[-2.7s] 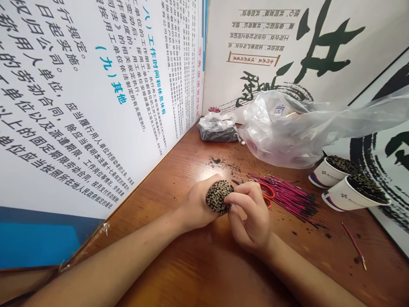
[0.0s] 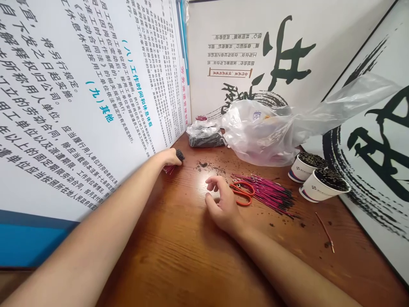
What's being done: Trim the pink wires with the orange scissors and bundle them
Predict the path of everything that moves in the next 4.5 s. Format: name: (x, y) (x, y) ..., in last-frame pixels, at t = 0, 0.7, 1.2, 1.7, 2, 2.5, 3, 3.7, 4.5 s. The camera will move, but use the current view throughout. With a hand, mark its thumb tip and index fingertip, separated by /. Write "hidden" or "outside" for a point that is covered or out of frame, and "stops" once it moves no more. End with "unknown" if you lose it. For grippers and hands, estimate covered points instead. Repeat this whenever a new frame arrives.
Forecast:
orange scissors: (240, 192) (240, 192) (240, 192) (227, 186) (231, 189) (245, 184) (296, 190) (274, 189) (225, 191)
single pink wire: hidden hidden hidden hidden hidden hidden hidden (244, 180) (204, 172)
left hand: (180, 167)/(177, 164) (182, 172)/(172, 162) (179, 177)/(172, 158) (208, 190)/(210, 194) (211, 197)/(213, 201) (214, 198)/(217, 203) (269, 204)/(269, 204) (248, 185)/(248, 185) (208, 171)/(210, 173)
right hand: (210, 195)/(206, 185) (210, 195)/(206, 187) (211, 196)/(206, 187) (230, 187)/(227, 185) (239, 195)/(233, 187) (249, 188)/(249, 185) (289, 187)/(292, 187) (268, 189)/(267, 191) (223, 192)/(224, 196)

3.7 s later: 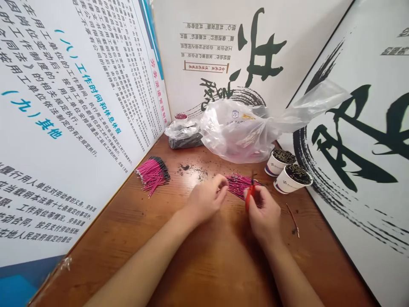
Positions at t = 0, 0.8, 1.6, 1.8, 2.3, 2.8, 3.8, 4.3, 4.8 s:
orange scissors: (251, 192) (206, 197) stops
single pink wire: (224, 185) (185, 180) stops
left hand: (227, 190)/(228, 190) (188, 179)/(190, 180) (192, 180)/(193, 180) stops
right hand: (245, 192)/(245, 193) (204, 198)/(206, 201) (204, 200)/(206, 203) stops

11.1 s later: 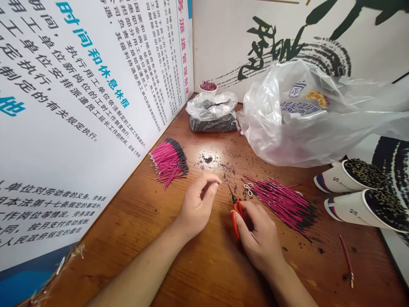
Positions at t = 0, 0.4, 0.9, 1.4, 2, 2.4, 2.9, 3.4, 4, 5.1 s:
single pink wire: (213, 182) (209, 182) (214, 191) (211, 185) stops
left hand: (215, 184)/(221, 185) (215, 185)/(217, 185) (219, 192)/(222, 192) (217, 188)/(219, 188) stops

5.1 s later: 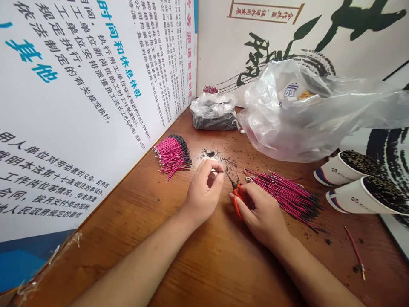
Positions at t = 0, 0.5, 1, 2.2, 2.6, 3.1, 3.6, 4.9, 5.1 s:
orange scissors: (237, 194) (238, 193) (239, 192) (238, 190) (237, 191) (237, 190) (238, 191) (253, 180) (253, 180)
left hand: (221, 174)/(224, 174) (221, 174)/(223, 174) (221, 173)/(224, 173) (219, 177)/(224, 172) (184, 159)/(183, 162) (179, 169)/(172, 151) (169, 161)/(168, 161) (191, 173)/(193, 180) (191, 174)/(194, 181)
right hand: (233, 195)/(239, 201) (234, 194)/(239, 200) (235, 193)/(240, 201) (234, 193)/(239, 200) (234, 193)/(239, 200) (234, 192)/(238, 200) (234, 192)/(238, 200) (256, 185)/(254, 177) (256, 185)/(254, 178)

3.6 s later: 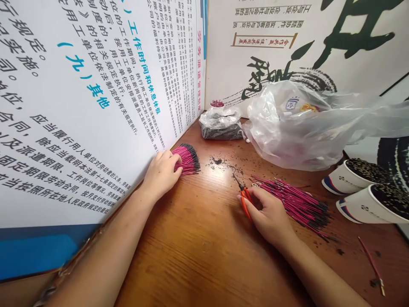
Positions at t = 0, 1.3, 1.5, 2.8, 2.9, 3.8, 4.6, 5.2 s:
orange scissors: (245, 195) (259, 186) (259, 186) (247, 199) (248, 198) (240, 202) stops
single pink wire: hidden hidden hidden (231, 192) (229, 192) (233, 198) (218, 182) (217, 184)
left hand: (181, 167)/(180, 167) (201, 178)/(203, 184) (201, 179)/(204, 185) (220, 191)/(227, 196) (218, 190)/(221, 198) (228, 199)/(230, 205) (221, 184)/(223, 188) (221, 185)/(224, 189)
right hand: (241, 196)/(245, 205) (263, 191)/(261, 183) (262, 191)/(260, 185) (246, 202)/(245, 201) (248, 200)/(248, 200) (242, 206)/(242, 209) (236, 205)/(241, 212) (237, 206)/(241, 213)

